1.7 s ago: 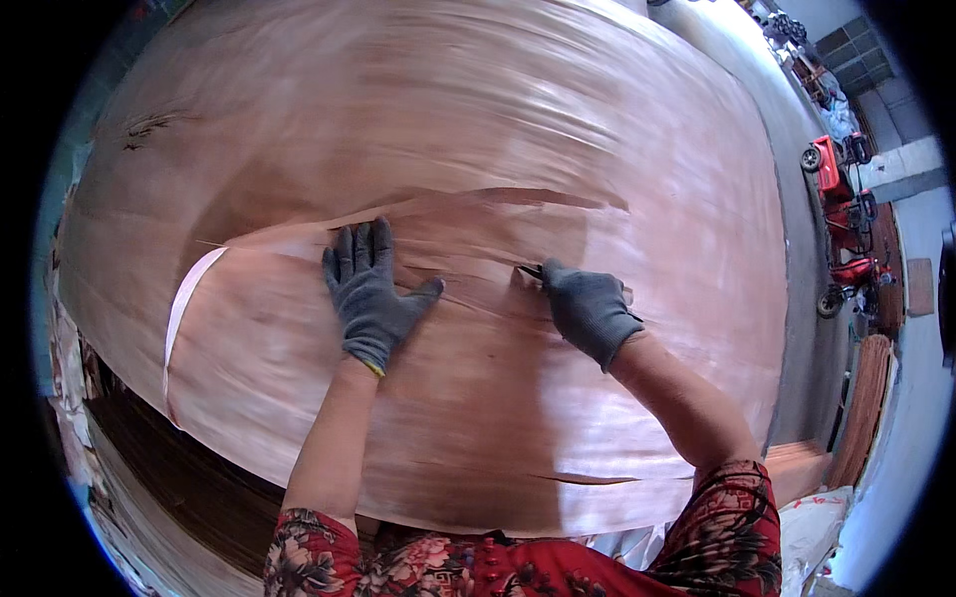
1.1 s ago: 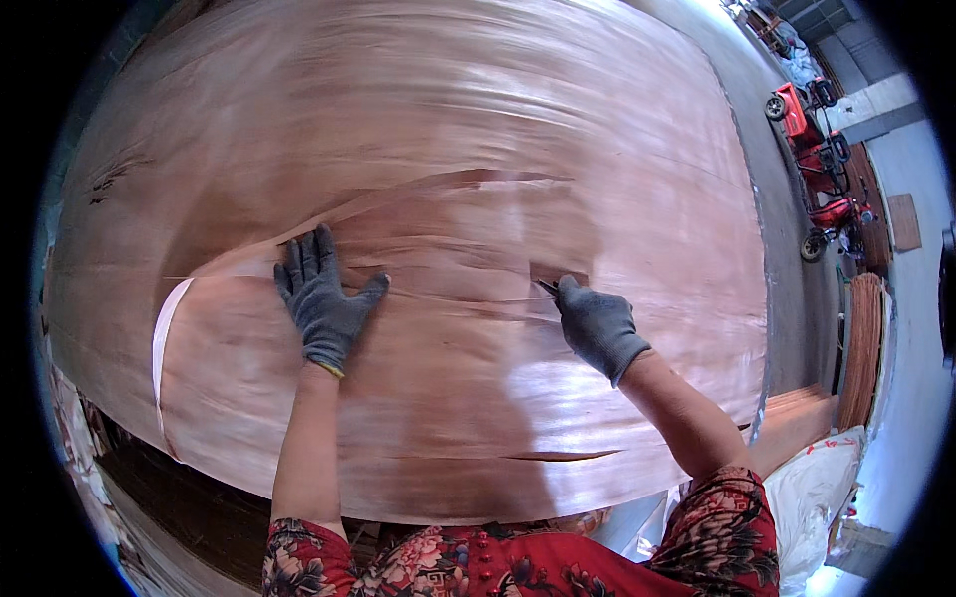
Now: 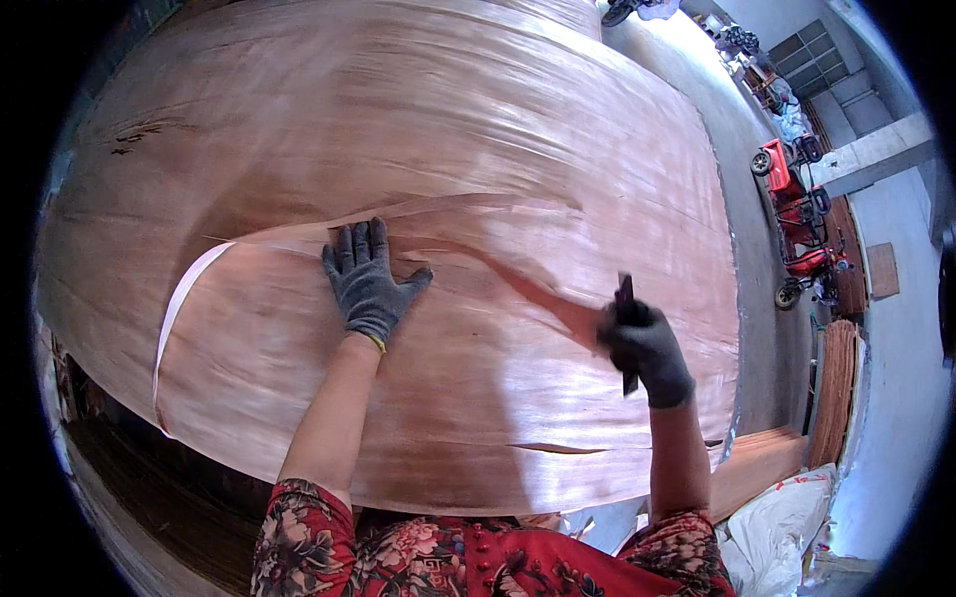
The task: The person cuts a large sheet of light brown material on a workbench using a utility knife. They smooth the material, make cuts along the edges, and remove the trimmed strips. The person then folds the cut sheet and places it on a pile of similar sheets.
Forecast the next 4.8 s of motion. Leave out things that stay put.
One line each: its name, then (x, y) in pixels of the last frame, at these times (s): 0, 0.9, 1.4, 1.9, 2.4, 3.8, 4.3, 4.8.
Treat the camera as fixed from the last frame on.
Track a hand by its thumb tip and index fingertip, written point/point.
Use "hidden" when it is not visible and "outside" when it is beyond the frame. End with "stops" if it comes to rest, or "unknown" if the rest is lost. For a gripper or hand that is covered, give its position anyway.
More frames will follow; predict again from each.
black utility knife: (627, 331) (553, 315) (551, 308) (547, 283) (634, 467) (698, 375) (722, 385) (722, 385)
long curled veneer strip: (299, 228) (238, 258) hidden hidden hidden hidden hidden hidden
short tapered veneer strip: (523, 285) (452, 251) hidden hidden hidden hidden hidden hidden
left hand: (423, 273)/(375, 219) (299, 234)/(305, 199) (329, 336)/(299, 289) (472, 330)/(473, 292) (457, 317)/(460, 280) (618, 421)/(627, 384) (628, 427)/(640, 406) (642, 436)/(641, 416)
right hand: (605, 329)/(602, 322) (541, 273)/(534, 276) (542, 279)/(537, 278) (545, 286)/(527, 286) (629, 475)/(631, 467) (693, 376)/(695, 366) (746, 397)/(749, 385) (757, 327)/(761, 311)

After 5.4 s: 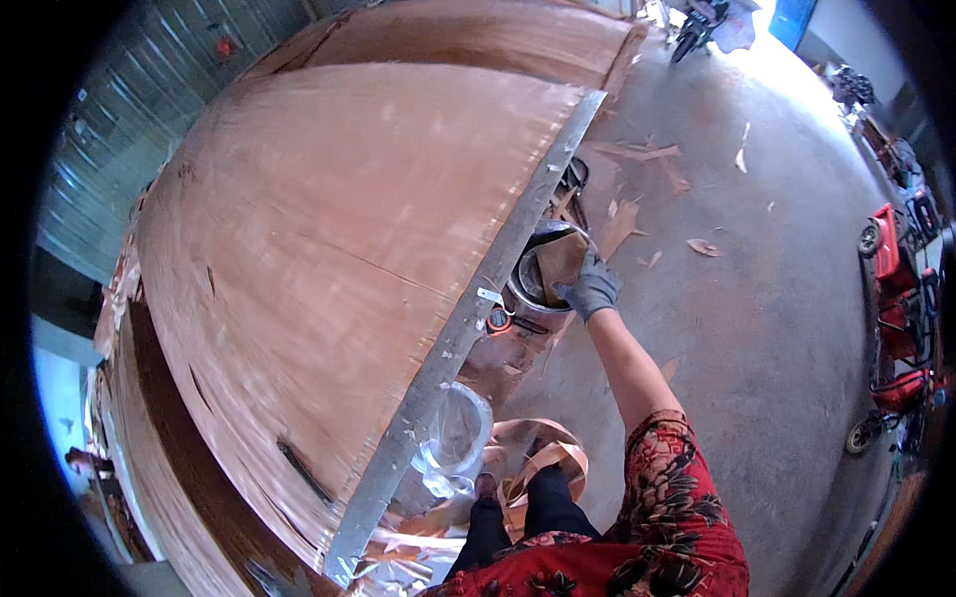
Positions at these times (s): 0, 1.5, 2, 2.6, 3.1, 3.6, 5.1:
brown sponge pad: (562, 264) (621, 446) (303, 568) (343, 578) (578, 502) (612, 278) (565, 277)
left hand: (297, 567)/(260, 554) (318, 573)/(283, 564) outside outside (302, 530)/(260, 525) (295, 493)/(268, 478) (270, 470)/(239, 453)
right hand: (560, 283)/(593, 248) (640, 433)/(631, 414) (320, 563)/(289, 529) (353, 578)/(334, 544) (588, 504)/(581, 471) (628, 283)/(628, 268) (319, 411)/(310, 378)

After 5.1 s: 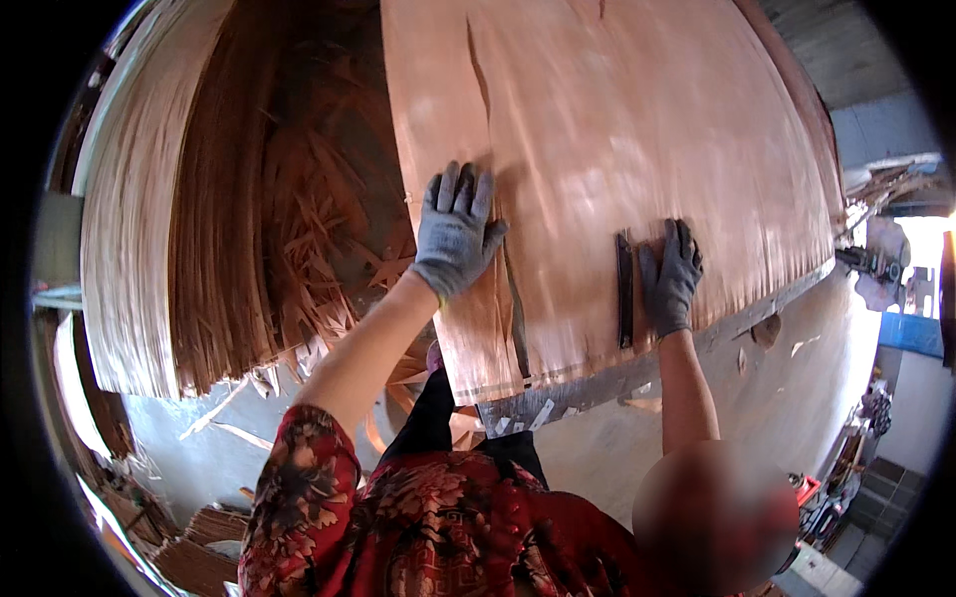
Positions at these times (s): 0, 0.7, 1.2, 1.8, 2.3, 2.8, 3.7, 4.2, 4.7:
white paper tape strip: hidden hidden hidden hidden (620, 377) (633, 365) hidden hidden (772, 346)
left hand: (499, 229)/(485, 175) (528, 189)/(512, 129) (534, 330)/(529, 268) (548, 311)/(539, 256) (539, 307)/(543, 254) (546, 313)/(547, 253) (723, 396)/(739, 363) (761, 380)/(758, 372) (760, 328)/(753, 333)
right hand: (647, 249)/(674, 223) (643, 254)/(672, 226) (642, 250)/(672, 224) (641, 246)/(669, 228) (628, 392)/(634, 384) (625, 396)/(616, 394) (744, 399)/(740, 394) (758, 385)/(769, 351) (789, 370)/(787, 356)

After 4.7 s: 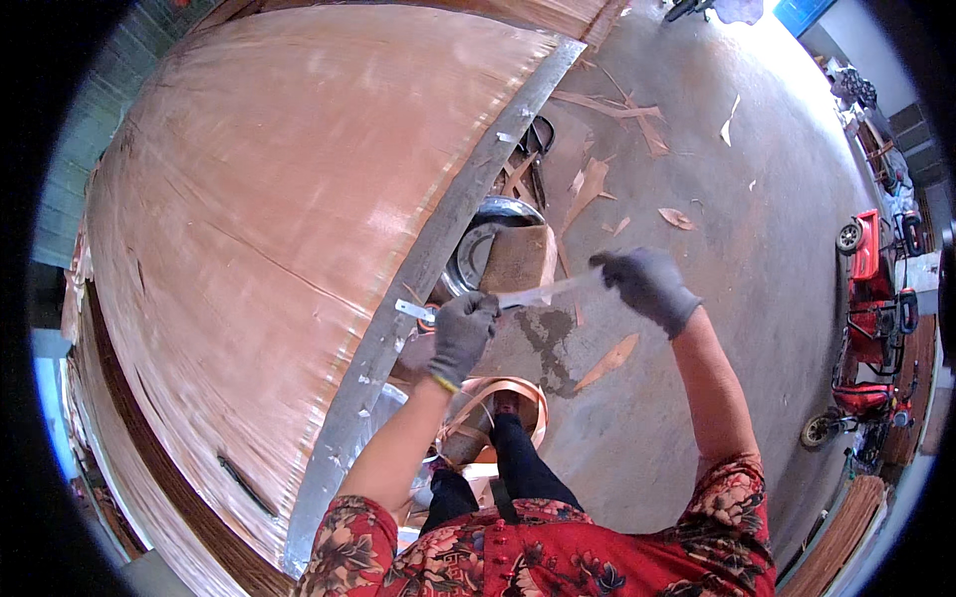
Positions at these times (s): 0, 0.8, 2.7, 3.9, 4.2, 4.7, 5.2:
white paper tape strip: (547, 290) (518, 272) hidden (251, 510) (229, 466) (242, 432) (249, 448)
left hand: (494, 297)/(496, 310) (494, 270)/(495, 270) (426, 519)/(435, 511) (258, 526)/(226, 522) (252, 541)/(216, 534) (227, 559)/(202, 549) (158, 480)/(132, 465)
right hand: (622, 277)/(598, 264) (550, 282)/(559, 252) (391, 381)/(390, 372) (233, 500)/(241, 505) (215, 458)/(225, 463) (222, 411)/(229, 418) (228, 406)/(233, 417)

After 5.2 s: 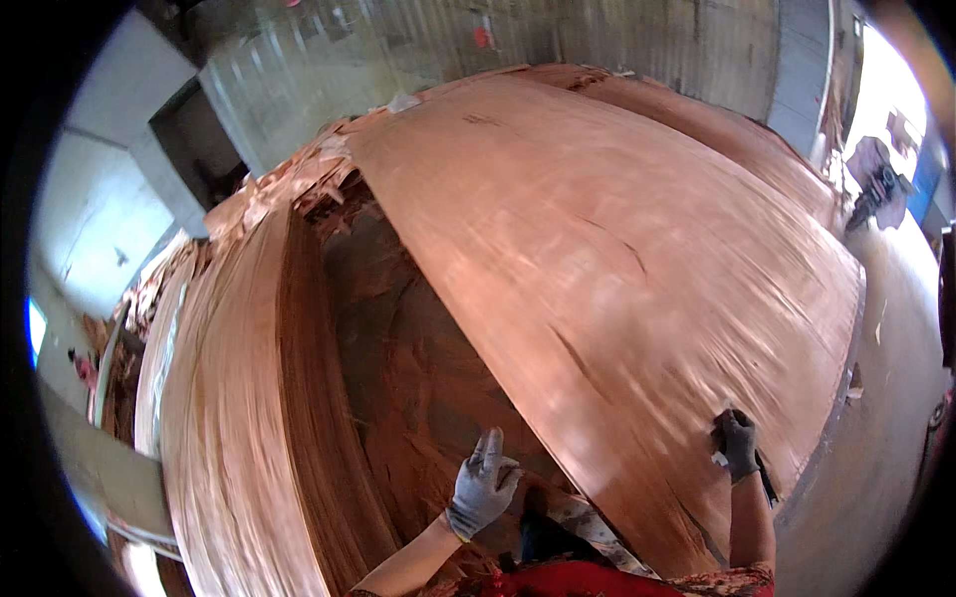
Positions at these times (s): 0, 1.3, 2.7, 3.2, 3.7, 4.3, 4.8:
white paper tape strip: (720, 454) (632, 310) (583, 291) (589, 261) (581, 244) (577, 245) (586, 254)
left hand: (511, 470)/(495, 429) (610, 288)/(632, 271) (615, 263)/(636, 231) (577, 231)/(589, 203) (586, 233)/(597, 225) (585, 235)/(597, 229) (587, 242)/(596, 233)
right hand: (727, 410)/(719, 422) (653, 287)/(641, 301) (599, 278)/(595, 281) (607, 246)/(597, 253) (594, 231)/(584, 242) (581, 243)/(572, 252) (567, 253)/(567, 256)

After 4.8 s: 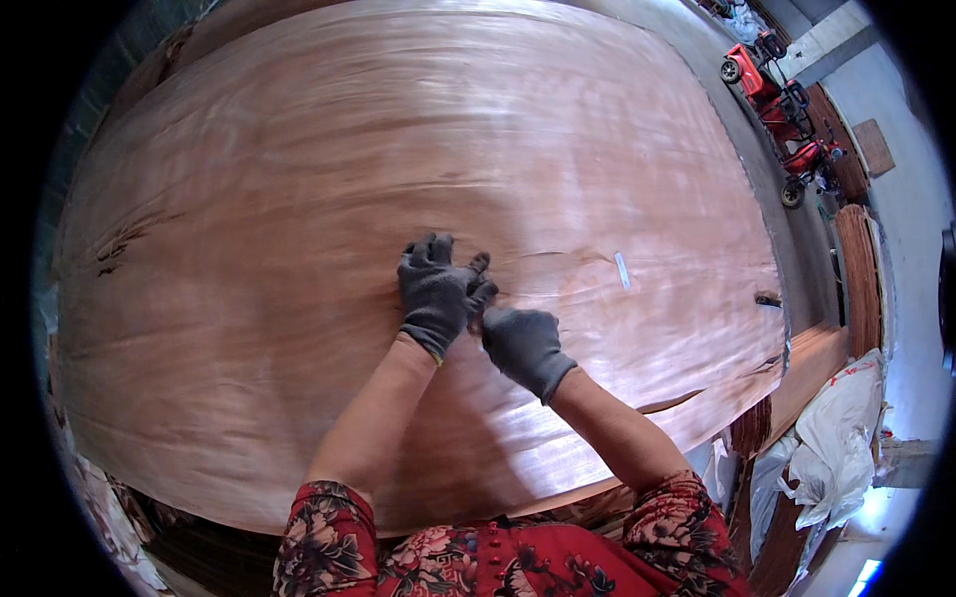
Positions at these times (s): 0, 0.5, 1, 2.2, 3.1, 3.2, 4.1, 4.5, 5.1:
white paper tape strip: (521, 311) (552, 313) (556, 314) hidden (697, 388) (696, 389) (709, 394) stops
left hand: (489, 286)/(481, 261) (492, 294)/(471, 230) (526, 326)/(547, 285) (560, 366)/(559, 314) (662, 406)/(686, 378) (661, 407)/(687, 378) (661, 411)/(691, 389) (724, 393)/(748, 362) (753, 364)/(769, 341)
right hand: (490, 332)/(490, 332) (549, 307)/(551, 318) (547, 310)/(558, 331) (674, 444)/(672, 432) (691, 383)/(686, 401) (691, 385)/(686, 402) (718, 417)/(717, 414) (770, 373)/(780, 363) (765, 372)/(772, 364)

